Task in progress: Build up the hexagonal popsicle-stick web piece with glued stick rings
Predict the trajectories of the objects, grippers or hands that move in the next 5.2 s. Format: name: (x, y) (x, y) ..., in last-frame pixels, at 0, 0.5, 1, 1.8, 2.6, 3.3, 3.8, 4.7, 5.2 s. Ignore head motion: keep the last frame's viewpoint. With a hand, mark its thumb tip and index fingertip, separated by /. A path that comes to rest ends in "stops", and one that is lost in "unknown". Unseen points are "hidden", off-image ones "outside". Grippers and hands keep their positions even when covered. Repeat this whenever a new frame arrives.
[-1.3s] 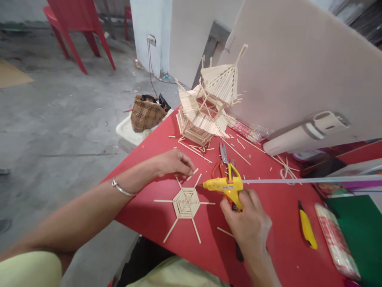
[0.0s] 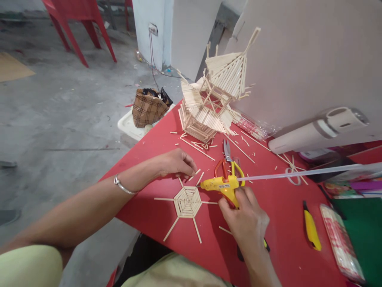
yellow hot glue gun: (225, 186) (225, 186) (220, 185) (212, 181) (211, 181) (269, 199) stops
short wooden stick: (195, 174) (195, 174) (195, 174) (194, 172) (194, 171) (193, 176) (194, 179) (192, 184) (194, 185)
left hand: (195, 175)/(195, 175) (195, 175)/(196, 175) (194, 175)/(194, 174) (194, 172)/(194, 172) (193, 172)/(194, 172) (192, 177)/(193, 177) (190, 178)/(191, 182) (189, 181)/(190, 188) (190, 182)/(192, 188)
right hand: (230, 195)/(233, 188) (230, 195)/(233, 189) (225, 193)/(228, 186) (218, 191)/(219, 186) (218, 190)/(220, 185) (266, 209)/(264, 207) (200, 226)/(203, 208) (205, 218)/(197, 212) (202, 218)/(196, 211)

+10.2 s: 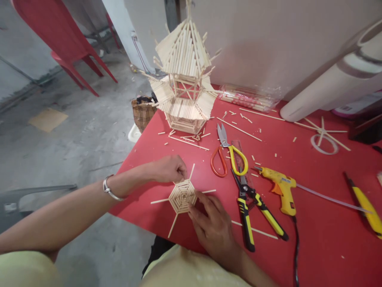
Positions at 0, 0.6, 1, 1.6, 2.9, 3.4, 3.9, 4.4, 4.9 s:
long wooden stick: (239, 129) (239, 129) (239, 129) (239, 129) (239, 129) (239, 129) (232, 126) (231, 139) (165, 197)
left hand: (179, 180)/(183, 184) (177, 179)/(183, 183) (177, 179)/(183, 184) (178, 179)/(184, 184) (158, 187)/(167, 183) (172, 170)/(175, 172) (198, 145)/(201, 148) (202, 169)/(210, 158) (153, 213)/(163, 209)
right hand: (197, 216)/(188, 205) (197, 215)/(187, 205) (197, 215)/(187, 205) (197, 215)/(187, 205) (193, 217)/(189, 204) (203, 216)/(200, 205) (242, 144)/(242, 144) (254, 147)/(257, 153) (199, 200)/(197, 203)

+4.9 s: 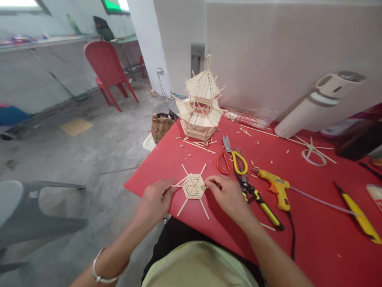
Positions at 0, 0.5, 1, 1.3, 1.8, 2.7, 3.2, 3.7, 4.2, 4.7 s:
long wooden stick: (179, 183) (176, 186) (177, 186) (177, 187) (177, 187) (178, 187) (178, 187) (178, 187) (178, 187) (174, 190)
right hand: (208, 182)/(205, 186) (201, 201)/(198, 198) (201, 202)/(198, 198) (202, 202)/(198, 198) (201, 202)/(198, 199) (202, 202)/(197, 199) (202, 202)/(198, 199) (202, 202)/(197, 199) (203, 202)/(198, 199) (225, 202)/(223, 195)

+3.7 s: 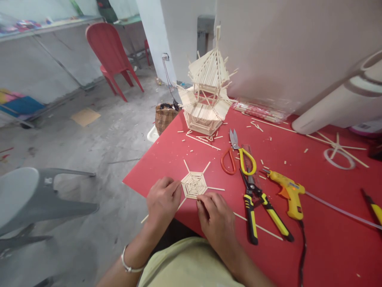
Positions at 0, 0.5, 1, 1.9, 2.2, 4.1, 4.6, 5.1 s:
long wooden stick: (178, 184) (178, 184) (173, 187) (195, 178) (196, 178) (196, 181) (199, 182) (198, 177)
left hand: (178, 184)/(181, 186) (178, 184)/(181, 186) (179, 184)/(181, 186) (205, 179)/(202, 179) (206, 179)/(203, 178) (205, 188)/(201, 188) (208, 189)/(201, 200) (208, 182)/(202, 193)
right hand: (202, 204)/(198, 199) (203, 203)/(198, 199) (228, 207)/(225, 199) (242, 205)/(259, 188) (259, 207)/(265, 204) unknown

